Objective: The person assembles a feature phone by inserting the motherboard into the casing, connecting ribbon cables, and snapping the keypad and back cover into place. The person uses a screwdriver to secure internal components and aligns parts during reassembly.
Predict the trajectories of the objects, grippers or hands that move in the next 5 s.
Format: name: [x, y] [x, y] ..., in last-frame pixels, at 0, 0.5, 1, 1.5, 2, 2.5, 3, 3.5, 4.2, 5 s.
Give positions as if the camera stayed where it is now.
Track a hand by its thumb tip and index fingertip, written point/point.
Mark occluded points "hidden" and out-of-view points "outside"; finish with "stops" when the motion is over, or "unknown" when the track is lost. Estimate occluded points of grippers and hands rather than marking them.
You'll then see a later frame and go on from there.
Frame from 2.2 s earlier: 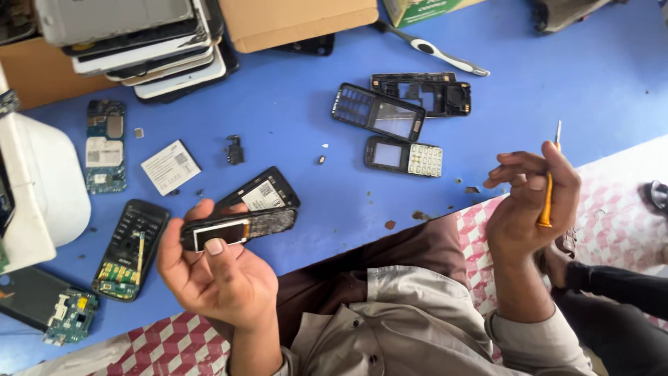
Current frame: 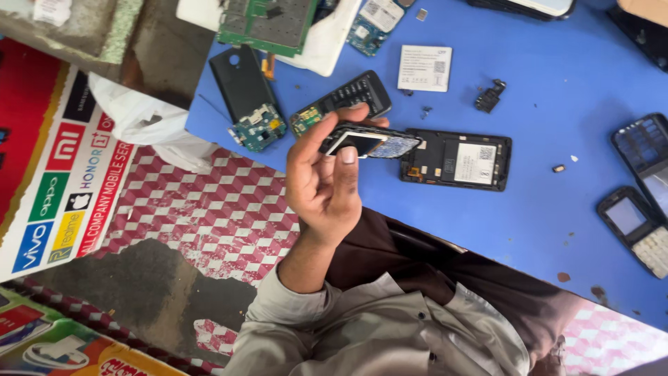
orange precision screwdriver: hidden outside [615, 238] [581, 186] [614, 180] stops
feature phone body with motherboard and screen: [373, 143] [338, 146] [351, 143] [365, 130] [365, 128] [362, 138] [567, 221] [560, 217] [556, 211] [549, 189]
black phone front cover with keypad: [637, 230] [637, 230] [637, 230] [635, 226] [633, 222] [650, 251] outside outside [623, 265] [556, 211]
left hand: [350, 150]/[329, 117] [318, 143]/[286, 119] [332, 144]/[301, 121] [344, 133]/[322, 99] [342, 129]/[320, 95] [345, 136]/[317, 110] [547, 209]/[558, 162] [539, 207]/[550, 165] [538, 201]/[554, 159] [538, 201]/[561, 156]

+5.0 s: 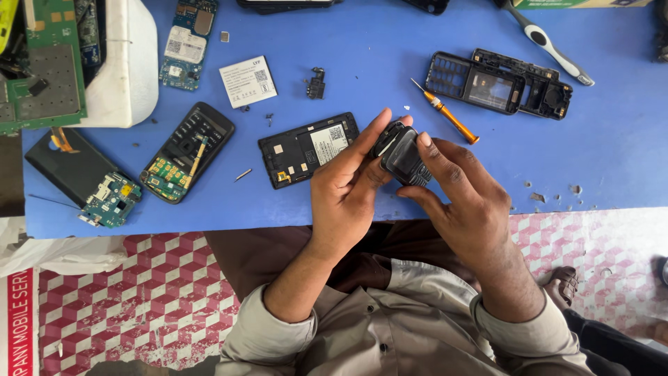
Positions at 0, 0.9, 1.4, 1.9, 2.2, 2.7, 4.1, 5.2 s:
feature phone body with motherboard and screen: [391, 144] [392, 151] [406, 158] [431, 191] [429, 185] [427, 161] [423, 161] [422, 173]
black phone front cover with keypad: [407, 160] [406, 155] [414, 158] [434, 188] [432, 182] [434, 161] [431, 161] [430, 172]
left hand: [389, 158]/[386, 113] [402, 175]/[393, 119] [404, 176]/[404, 126] [434, 198]/[450, 154] [431, 189]/[444, 151] [424, 189]/[431, 135] [425, 188]/[417, 138] [428, 197]/[418, 145]
right hand: [396, 194]/[421, 135] [404, 182]/[424, 137] [410, 186]/[438, 151] [441, 173]/[463, 157] [426, 182]/[455, 160] [417, 186]/[447, 132] [429, 191]/[437, 153] [429, 198]/[432, 174]

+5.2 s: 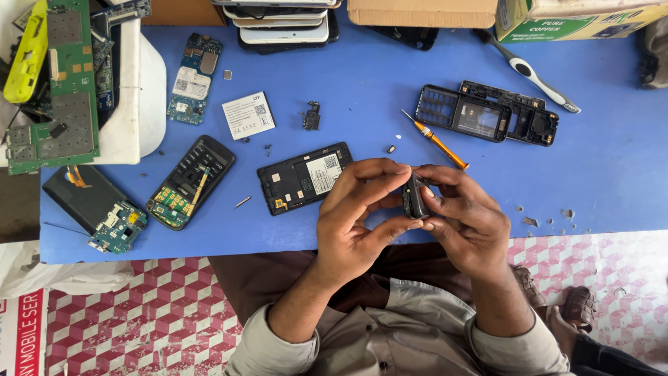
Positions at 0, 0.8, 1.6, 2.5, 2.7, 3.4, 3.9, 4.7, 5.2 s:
feature phone body with motherboard and screen: [411, 197] [412, 199] [414, 203] [413, 215] [415, 207] [423, 211] [424, 209] [396, 185] [400, 186]
black phone front cover with keypad: [419, 196] [419, 198] [421, 202] [420, 214] [420, 207] [427, 208] [426, 206] [396, 184] [400, 185]
left hand: [417, 220]/[405, 172] [420, 223]/[404, 172] [425, 222]/[405, 182] [427, 238]/[409, 197] [427, 233]/[417, 190] [413, 215]/[430, 182] [417, 212]/[424, 184] [365, 183]/[357, 161] [388, 195]/[372, 137]
right hand: [419, 220]/[422, 198] [421, 217]/[424, 199] [422, 205]/[429, 207] [415, 214]/[427, 214] [418, 207]/[430, 210] [427, 221]/[448, 193] [428, 203]/[436, 188] [404, 215]/[448, 171] [415, 220]/[443, 174]

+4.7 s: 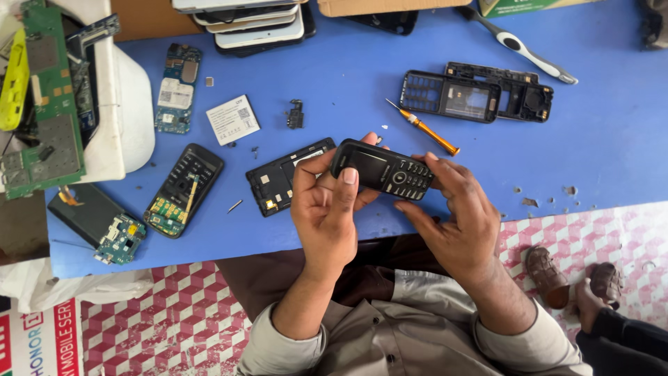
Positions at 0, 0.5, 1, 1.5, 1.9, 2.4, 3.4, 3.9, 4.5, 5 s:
feature phone body with motherboard and screen: [382, 171] [386, 173] [385, 186] [386, 190] [384, 189] [394, 199] [389, 190] [391, 195] [391, 202] [392, 206]
black phone front cover with keypad: [382, 170] [386, 172] [385, 185] [386, 189] [384, 187] [394, 198] [389, 190] [391, 195] [391, 202] [392, 205]
left hand: [350, 172]/[341, 152] [369, 182]/[352, 126] [370, 215]/[354, 151] [383, 228]/[353, 158] [375, 224]/[354, 150] [388, 230]/[368, 163] [370, 204]/[360, 155] [377, 223]/[364, 164] [374, 239]/[366, 171] [370, 244]/[365, 175]
right hand: [395, 201]/[432, 152] [406, 205]/[430, 156] [412, 221]/[426, 161] [413, 217]/[422, 160] [412, 213]/[418, 161] [433, 199]/[435, 170] [414, 215]/[434, 173] [410, 224]/[437, 165] [407, 235]/[434, 168] [409, 229]/[431, 170]

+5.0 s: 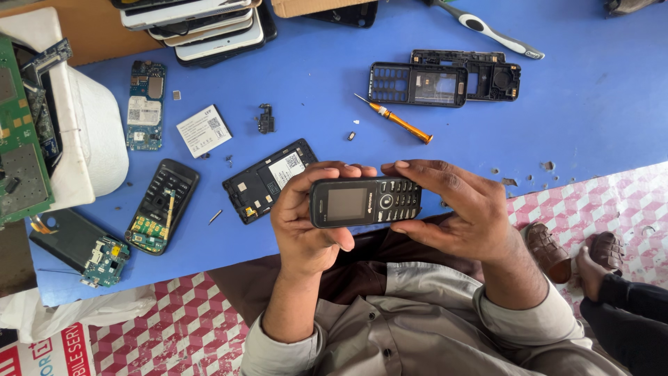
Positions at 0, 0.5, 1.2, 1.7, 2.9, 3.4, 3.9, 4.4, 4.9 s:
feature phone body with motherboard and screen: [366, 203] [361, 187] [386, 193] [380, 168] [383, 183] [368, 176] [373, 174] [371, 174] [370, 186]
black phone front cover with keypad: [366, 202] [361, 187] [387, 190] [383, 166] [388, 181] [371, 173] [375, 170] [375, 170] [373, 182]
left hand: [346, 244]/[336, 174] [340, 208]/[332, 148] [377, 204]/[386, 154] [376, 173]/[367, 134] [401, 210]/[365, 156] [391, 199]/[347, 144] [391, 190]/[349, 138] [386, 187]/[354, 142] [393, 200]/[352, 164]
right hand: [389, 223]/[402, 162] [387, 212]/[404, 175] [414, 219]/[412, 163] [389, 179]/[401, 134] [397, 202]/[391, 162] [386, 190]/[380, 155] [399, 187]/[386, 157] [392, 196]/[384, 158] [388, 199]/[386, 169]

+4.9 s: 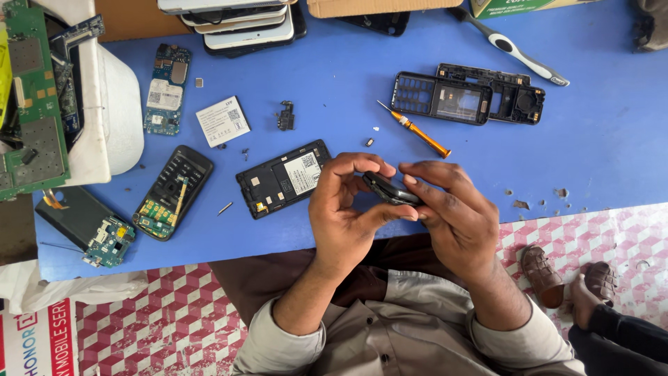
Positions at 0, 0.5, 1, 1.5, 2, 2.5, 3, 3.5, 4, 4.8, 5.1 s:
feature phone body with motherboard and screen: [391, 191] [392, 198] [392, 200] [390, 201] [392, 192] [390, 180] [400, 205] [408, 215] [415, 212] [438, 190] [434, 192]
black phone front cover with keypad: [395, 188] [394, 195] [394, 197] [392, 198] [394, 189] [393, 178] [405, 204] [408, 212] [416, 210] [438, 187] [434, 189]
left hand: [413, 208]/[375, 168] [421, 220]/[394, 183] [421, 214]/[401, 188] [420, 215]/[400, 191] [417, 215]/[392, 153] [407, 197]/[379, 131] [424, 229]/[391, 145] [417, 231]/[404, 161] [414, 214]/[409, 197] [424, 206]/[409, 191] [419, 202]/[404, 194]
right hand: [408, 207]/[409, 176] [408, 209]/[415, 189] [412, 200]/[421, 194] [414, 198]/[422, 198] [407, 207]/[424, 190] [404, 204]/[412, 181] [397, 212]/[414, 206] [426, 216]/[431, 196] [429, 228]/[420, 199] [463, 195]/[444, 176] [434, 205]/[438, 174]

